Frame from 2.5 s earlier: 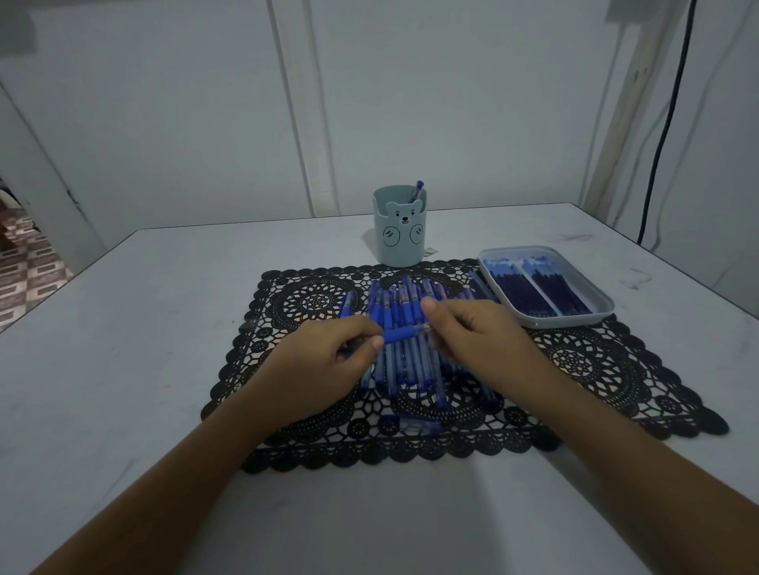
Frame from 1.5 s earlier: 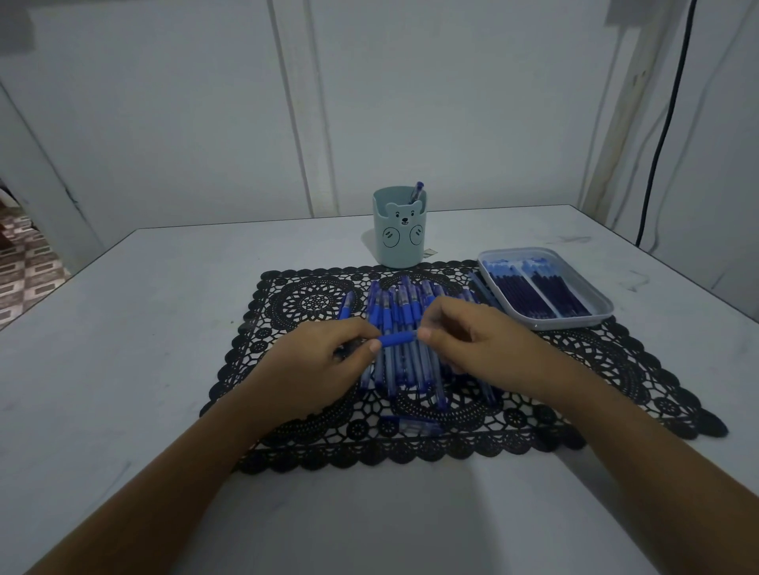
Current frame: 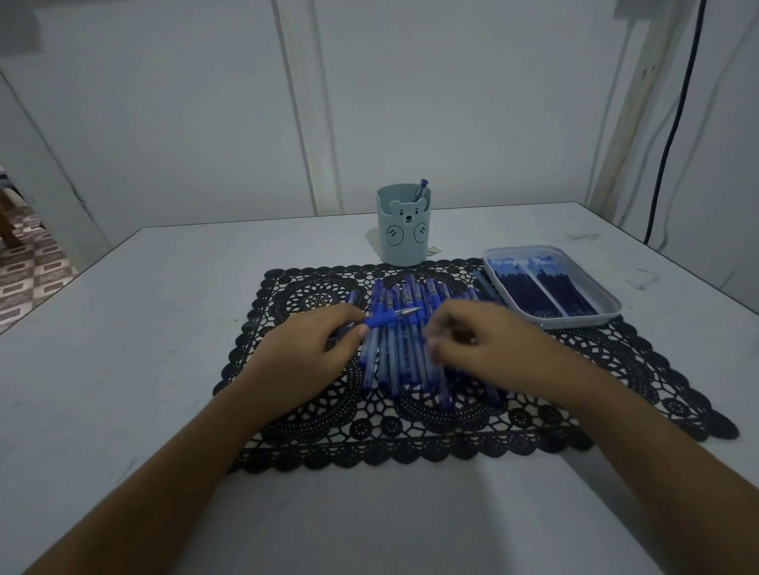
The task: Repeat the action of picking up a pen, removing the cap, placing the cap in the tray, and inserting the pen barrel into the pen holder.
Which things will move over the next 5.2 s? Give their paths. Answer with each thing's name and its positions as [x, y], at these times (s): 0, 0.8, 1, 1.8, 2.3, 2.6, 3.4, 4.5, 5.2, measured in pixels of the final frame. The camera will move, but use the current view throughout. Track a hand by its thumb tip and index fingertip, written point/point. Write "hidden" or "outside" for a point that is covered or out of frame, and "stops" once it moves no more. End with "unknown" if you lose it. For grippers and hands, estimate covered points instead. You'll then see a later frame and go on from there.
blue pen with rubber grip: [365, 324] [380, 343] [378, 353] [371, 128] [387, 203] stops
blue pen with rubber grip: [346, 320] [346, 320] [346, 320] [346, 320] [346, 320] [346, 320] [389, 329] [340, 323] [374, 339]
translucent blue pen cap: [448, 340] [440, 330] [432, 339] [352, 92] [373, 161] [384, 194] stops
translucent blue pen cap: [353, 298] [353, 298] [353, 298] [353, 298] [353, 298] hidden hidden [418, 398] [422, 410]
small silver pen tip cone: hidden hidden hidden hidden hidden hidden hidden [389, 309] [423, 327]
left hand: [365, 326]/[374, 324] [385, 339]/[386, 357] [381, 344]/[385, 376] [373, 120]/[366, 113] [399, 179]/[383, 168] [363, 278]/[349, 284] [393, 336]/[390, 333] [351, 325]/[354, 317] [381, 335]/[394, 331]
right hand: [420, 344]/[423, 349] [412, 339]/[406, 333] [405, 348]/[399, 342] [425, 323]/[424, 285] [425, 322]/[424, 283] [425, 323]/[422, 284] [419, 358]/[407, 335] [392, 417]/[384, 388] [402, 329]/[413, 338]

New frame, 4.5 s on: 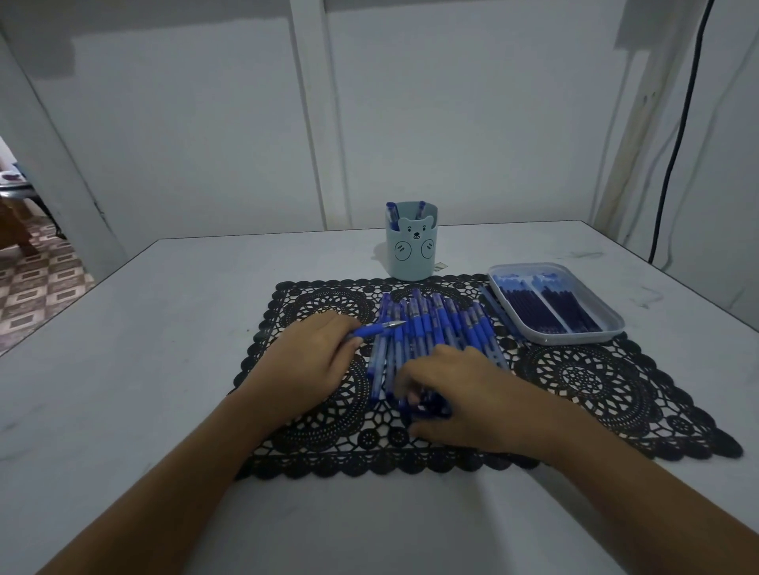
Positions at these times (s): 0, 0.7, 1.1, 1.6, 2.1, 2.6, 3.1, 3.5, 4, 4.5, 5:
blue pen with rubber grip: [353, 334] [388, 349] [388, 353] [386, 354] [367, 345] [379, 358] [371, 353] [364, 354] [372, 361] [351, 341] [352, 343]
small silver pen tip cone: [397, 322] [430, 340] [428, 345] [432, 345] [448, 328] [422, 346] [431, 352] [426, 403] hidden hidden hidden
empty clear pen refill: hidden hidden hidden hidden [414, 333] [408, 333] [402, 332] [399, 336] [419, 340] [491, 299] [492, 307]
left hand: [360, 337]/[363, 329] [389, 347]/[402, 344] [393, 351]/[405, 344] [389, 354]/[401, 347] [373, 342]/[385, 335] [390, 355]/[418, 328] [366, 346]/[410, 333] [377, 346]/[390, 322] [382, 351]/[390, 346] [359, 333]/[362, 327] [360, 336]/[364, 331]
right hand: [399, 428]/[392, 399] [410, 341]/[420, 351] [418, 326]/[435, 359] [409, 357]/[420, 341] [437, 329]/[437, 326] [416, 345]/[415, 346] [426, 354]/[425, 354] [420, 397]/[411, 388] [450, 321]/[449, 335] [506, 304]/[505, 304] [563, 294]/[571, 298]

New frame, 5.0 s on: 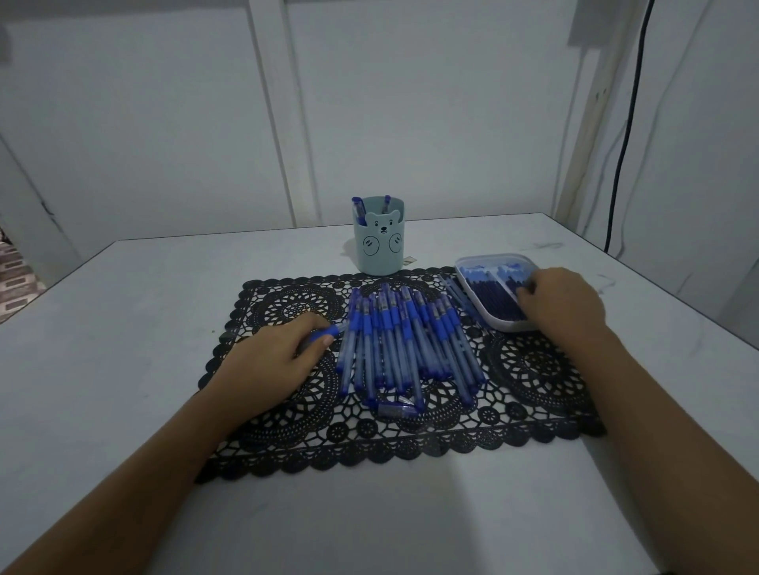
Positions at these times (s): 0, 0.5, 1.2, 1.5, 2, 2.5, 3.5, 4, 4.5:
blue pen with rubber grip: [312, 337] [315, 340] [311, 336] [307, 339] [304, 336] [329, 355] [325, 348] [324, 352] [331, 353]
small silver pen tip cone: hidden hidden hidden hidden hidden hidden [395, 397] [397, 398] [392, 334]
dark blue ink refill: hidden [518, 295] [467, 262] [409, 313] [392, 321] [370, 347] [360, 335] [362, 339] [369, 340]
left hand: [328, 332]/[332, 326] [330, 333]/[335, 329] [325, 335]/[336, 323] [332, 328]/[348, 314] [331, 326]/[351, 319] [356, 352]/[365, 347] [343, 343]/[352, 341] [343, 346]/[355, 341] [351, 348]/[360, 344]
right hand: [524, 282]/[532, 286] [506, 301]/[522, 302] [486, 265]/[482, 264] [425, 309]/[412, 305] [412, 318]/[398, 312] [383, 345]/[369, 334] [396, 398]/[384, 393] [394, 401]/[379, 396] [391, 333]/[368, 326]

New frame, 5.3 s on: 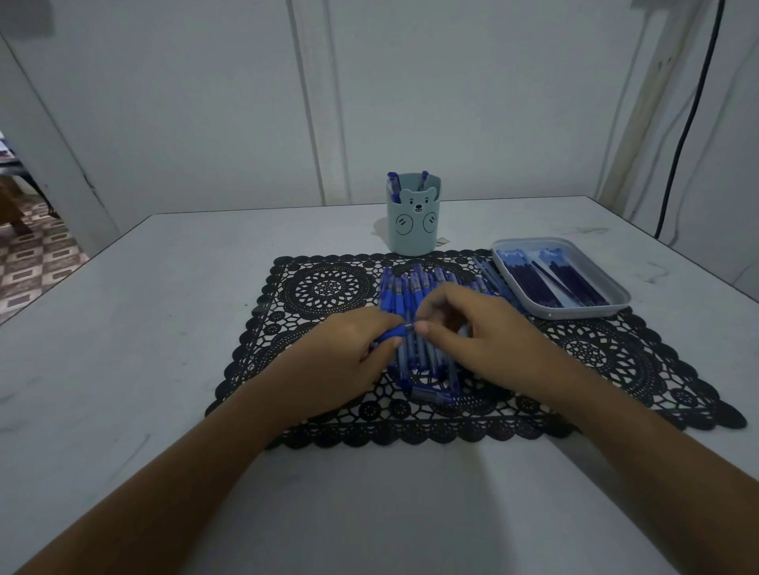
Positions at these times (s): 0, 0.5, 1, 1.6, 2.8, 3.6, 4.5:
blue pen with rubber grip: [379, 337] [390, 341] [391, 336] [360, 316] [385, 332] [378, 100] [426, 178]
translucent blue pen cap: [432, 396] [432, 396] [432, 396] [430, 391] [429, 329] [380, 40] [433, 163]
small silver pen tip cone: [414, 325] [424, 331] [420, 327] [402, 301] hidden hidden hidden
left hand: [408, 337]/[410, 332] [410, 338]/[414, 333] [410, 332]/[412, 324] [379, 313]/[386, 293] [398, 333]/[393, 341] [388, 73]/[378, 68] [387, 248]/[385, 250]
right hand: [412, 318]/[420, 329] [416, 310]/[437, 344] [413, 320]/[435, 346] [407, 405]/[420, 381] [411, 328]/[404, 326] [442, 302]/[442, 273] [442, 303]/[440, 273]

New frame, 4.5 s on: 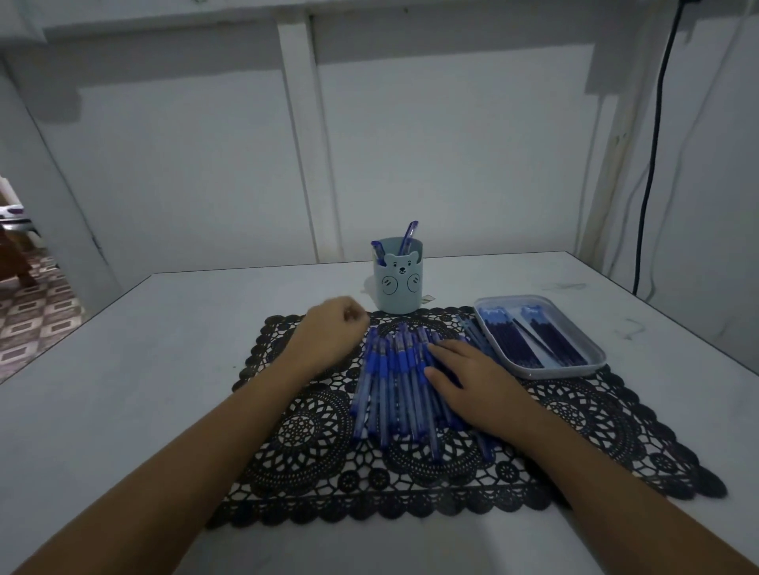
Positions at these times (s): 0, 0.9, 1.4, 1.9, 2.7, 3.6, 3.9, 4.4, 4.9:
blue pen with rubber grip: [361, 377] [351, 360] [378, 383] [368, 370] [369, 368] [370, 377] [369, 376] [354, 370] [354, 371]
blue pen with rubber grip: [363, 394] [355, 353] [344, 386] stops
translucent blue pen cap: [371, 338] [366, 340] [396, 354] [430, 371] [409, 449] stops
small silver pen tip cone: hidden hidden hidden [410, 374] [417, 364] [420, 375] [419, 372] [436, 357] hidden
left hand: [370, 311]/[368, 312] [349, 348]/[347, 356] [391, 381]/[391, 383] [369, 373]/[369, 374] [377, 365]/[377, 361] [375, 373]/[385, 372] [373, 374]/[384, 371] [358, 367]/[369, 377] [358, 368]/[366, 379]
right hand: [423, 365]/[422, 334] [424, 358]/[425, 328] [415, 404]/[404, 386] [399, 372]/[409, 363] [422, 336]/[448, 382] [401, 381]/[411, 367] [404, 373]/[412, 366] [426, 355]/[429, 361] [412, 361]/[415, 375]

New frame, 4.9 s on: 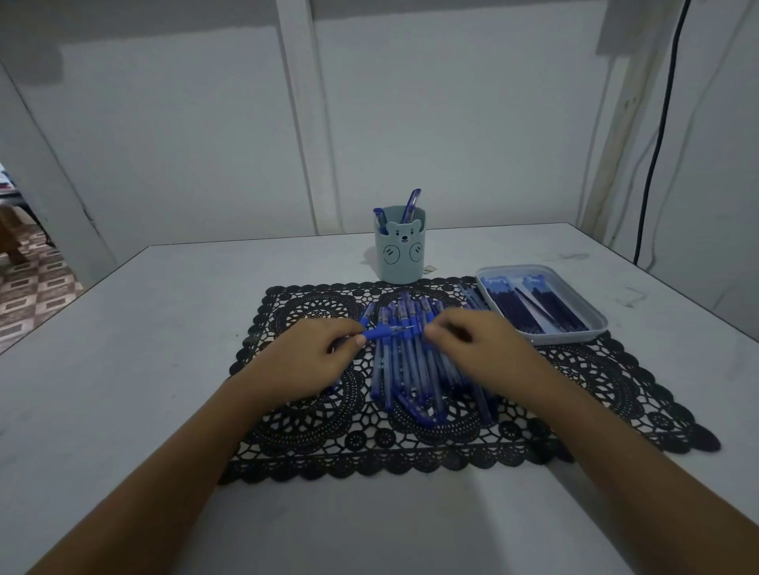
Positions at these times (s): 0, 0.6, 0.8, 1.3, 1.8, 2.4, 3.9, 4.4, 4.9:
blue pen with rubber grip: [359, 337] [335, 324] [329, 322] [337, 327] [339, 331] [342, 323] [351, 339] [352, 339] [344, 335]
empty clear pen refill: [408, 331] [457, 290] [481, 283] [477, 307] [477, 307] [477, 307] hidden hidden hidden
dark blue ink refill: hidden hidden hidden hidden [539, 300] [526, 278] [401, 340] [399, 336] [384, 324]
left hand: [363, 333]/[371, 345] [342, 319]/[350, 327] [332, 317]/[338, 314] [341, 323]/[347, 315] [345, 328]/[351, 320] [344, 322]/[358, 304] [379, 344]/[389, 333] [379, 337]/[390, 320] [363, 332]/[374, 314]
right hand: [417, 325]/[420, 340] [510, 268]/[501, 270] [517, 279]/[511, 276] [531, 286]/[532, 289] [544, 310]/[550, 312] [544, 290]/[550, 296] [409, 343]/[404, 339] [422, 319]/[406, 280] [408, 402]/[391, 377]

